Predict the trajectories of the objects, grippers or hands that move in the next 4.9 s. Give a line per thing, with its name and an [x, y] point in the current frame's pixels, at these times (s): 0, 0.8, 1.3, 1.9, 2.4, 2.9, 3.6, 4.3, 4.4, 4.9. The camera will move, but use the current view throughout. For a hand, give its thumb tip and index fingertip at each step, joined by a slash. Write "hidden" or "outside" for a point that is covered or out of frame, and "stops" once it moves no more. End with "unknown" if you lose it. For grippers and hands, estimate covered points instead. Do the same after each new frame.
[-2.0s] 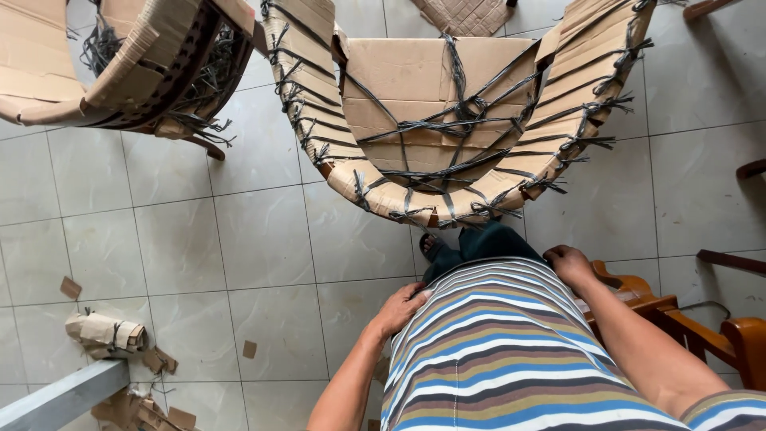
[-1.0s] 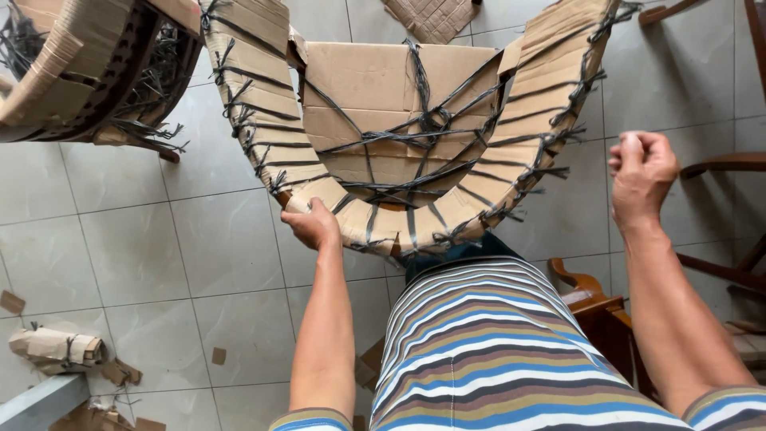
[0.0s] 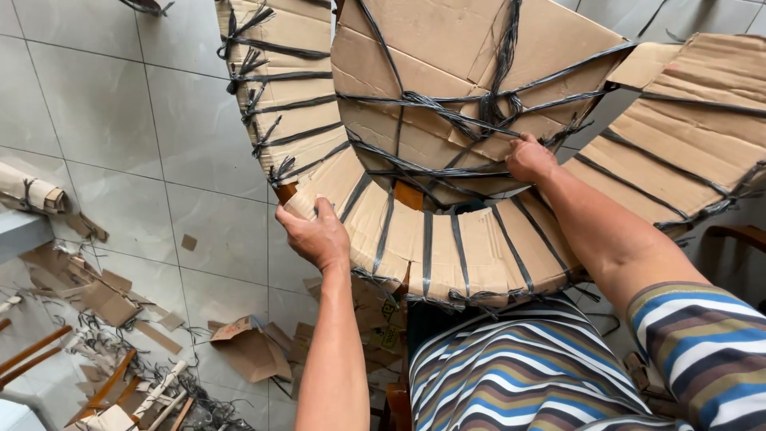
black plastic twine strand: hidden [488, 127] [467, 133] [521, 212] [505, 262] [492, 283] [484, 307] [539, 313] [519, 315] [446, 294]
left hand: [319, 204]/[282, 203] [320, 203]/[282, 203] [322, 204]/[286, 205] [325, 203]/[289, 200] [389, 271]/[358, 240] [452, 324]/[455, 343] [325, 282]/[334, 301] [351, 294]/[355, 298] [391, 310]/[391, 315] [433, 310]/[429, 318]
right hand: [504, 156]/[509, 143] [495, 152]/[496, 137] [485, 152]/[479, 145] [540, 231]/[532, 209] [508, 286]/[494, 262] [489, 300]/[486, 295] [624, 319]/[613, 337] [727, 291]/[730, 273] [677, 298]/[697, 264] [464, 325]/[459, 320]

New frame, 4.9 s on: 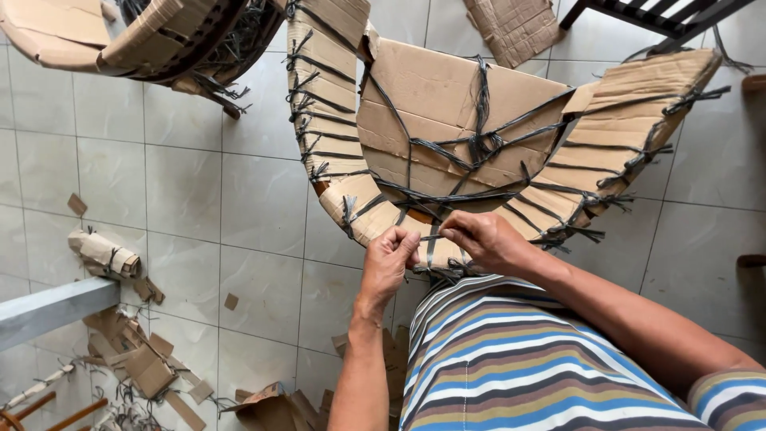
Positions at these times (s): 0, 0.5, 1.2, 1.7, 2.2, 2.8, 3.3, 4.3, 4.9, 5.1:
black plastic twine strand: [429, 215] [442, 230] [384, 227] [413, 174] [384, 181] [377, 181] [346, 187] [320, 203] stops
left hand: [421, 232]/[420, 245] [411, 232]/[411, 257] [342, 223]/[344, 244] [314, 219]/[321, 226] [359, 210]/[364, 207] [312, 219]/[315, 227] [278, 216]/[284, 224] [299, 220]/[300, 211] [322, 207]/[324, 204] [318, 204]/[321, 201]
right hand: [443, 234]/[440, 235] [457, 222]/[458, 222] [415, 223]/[414, 227] [417, 164]/[420, 165] [385, 187]/[386, 189] [402, 167]/[409, 172] [378, 174]/[384, 180] [325, 195]/[332, 198] [313, 199]/[318, 204] [315, 184]/[319, 179]

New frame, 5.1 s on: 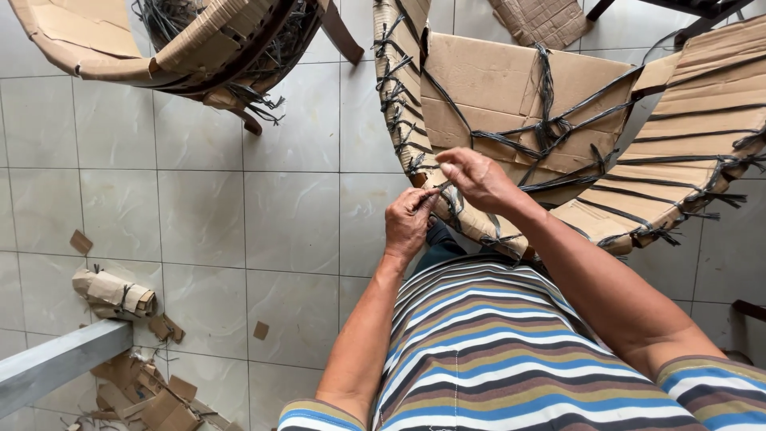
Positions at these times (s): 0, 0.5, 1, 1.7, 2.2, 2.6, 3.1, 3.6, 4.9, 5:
black plastic twine strand: [438, 189] [433, 184] [424, 188] [421, 191] [427, 203] [434, 197] [440, 189] [433, 191] stops
left hand: [436, 192]/[439, 188] [430, 185]/[431, 184] [430, 187]/[432, 191] [413, 177]/[419, 186] [433, 212]/[425, 204] [421, 209]/[417, 220] [419, 190]/[430, 195] [440, 189]/[440, 188] [422, 182]/[425, 184] [425, 185]/[419, 179]
right hand: [441, 168]/[438, 164] [443, 173]/[446, 179] [435, 200]/[422, 176] [427, 200]/[431, 203] [426, 198]/[430, 198] [443, 183]/[445, 182] [458, 177]/[463, 178] [429, 181]/[430, 184] [429, 192]/[432, 189] [430, 190]/[433, 188]

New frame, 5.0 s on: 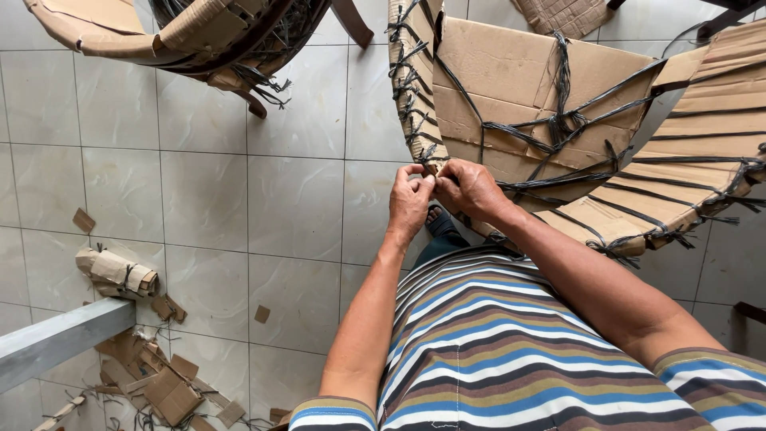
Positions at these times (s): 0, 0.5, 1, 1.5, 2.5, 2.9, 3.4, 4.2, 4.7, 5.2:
black plastic twine strand: [434, 182] [434, 182] [436, 185] [435, 187] [450, 182] hidden hidden hidden hidden hidden
bunch of black plastic twine: [539, 184] [539, 184] [539, 184] [539, 184] [539, 184] [539, 184] [517, 140] [527, 104] [497, 168] [531, 98]
left hand: [433, 176]/[427, 169] [436, 190]/[424, 172] [432, 191]/[424, 175] [435, 193]/[434, 187] [432, 171]/[402, 160] [429, 163]/[401, 154] stops
right hand: [438, 181]/[441, 179] [441, 180]/[438, 177] [442, 188]/[444, 185] [441, 187]/[440, 189] [482, 199]/[479, 200] [541, 184]/[539, 182] [514, 193]/[507, 185] [518, 151]/[519, 148] [502, 198]/[504, 189] [525, 140]/[536, 144]

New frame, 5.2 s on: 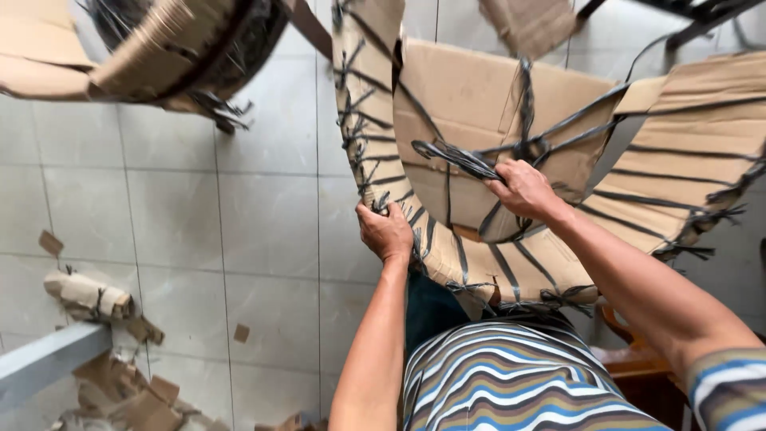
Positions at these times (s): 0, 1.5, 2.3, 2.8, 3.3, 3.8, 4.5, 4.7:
bunch of black plastic twine: [479, 168] [472, 162] [462, 173] [447, 158] stops
black plastic twine strand: hidden hidden [510, 235] [555, 242] [512, 273] [486, 240] [354, 326] [325, 330]
left hand: [390, 207]/[366, 200] [451, 205]/[469, 219] [475, 195]/[514, 212] [563, 282]/[566, 287] [450, 215]/[470, 226] [357, 269]/[376, 268] [337, 318]/[337, 341] [301, 332]/[314, 354]
right hand: [486, 186]/[498, 187] [554, 214]/[550, 214] [520, 292]/[522, 297] [579, 227]/[525, 225] [543, 285]/[535, 292] [587, 215]/[584, 228] [363, 322]/[364, 316] [341, 319]/[344, 317]

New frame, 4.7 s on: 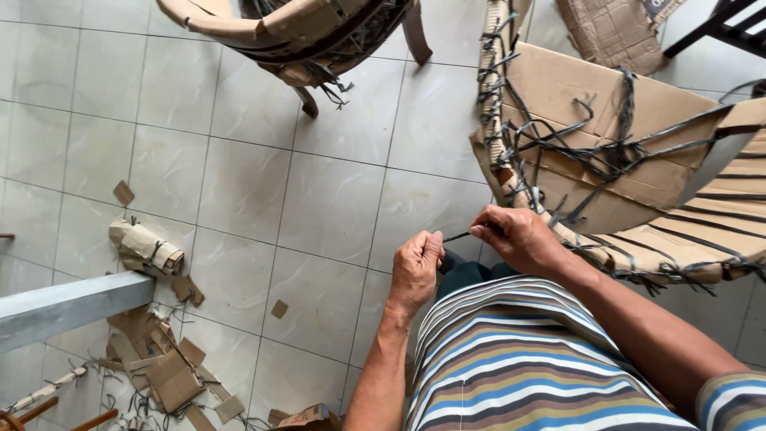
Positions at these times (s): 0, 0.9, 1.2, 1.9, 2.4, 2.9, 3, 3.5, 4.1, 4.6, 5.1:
black plastic twine strand: [458, 236] [447, 141] [484, 79] [588, 71] [505, 69] [514, 57] [523, 43] outside outside outside outside
left hand: [439, 231]/[442, 258] [405, 141]/[408, 168] [443, 86]/[438, 96] [424, 47]/[423, 61] [478, 75]/[478, 72] [474, 42]/[473, 52] [458, 35]/[450, 47] outside [485, 9]/outside [489, 4]/outside [493, 6]/[493, 9]
right hand: [474, 228]/[477, 228] [488, 130]/[490, 132] [528, 66]/[528, 72] [607, 71]/[607, 74] [511, 74]/[509, 80] [526, 63]/[519, 76] [543, 53]/[534, 66] [551, 8]/[538, 28] outside outside outside

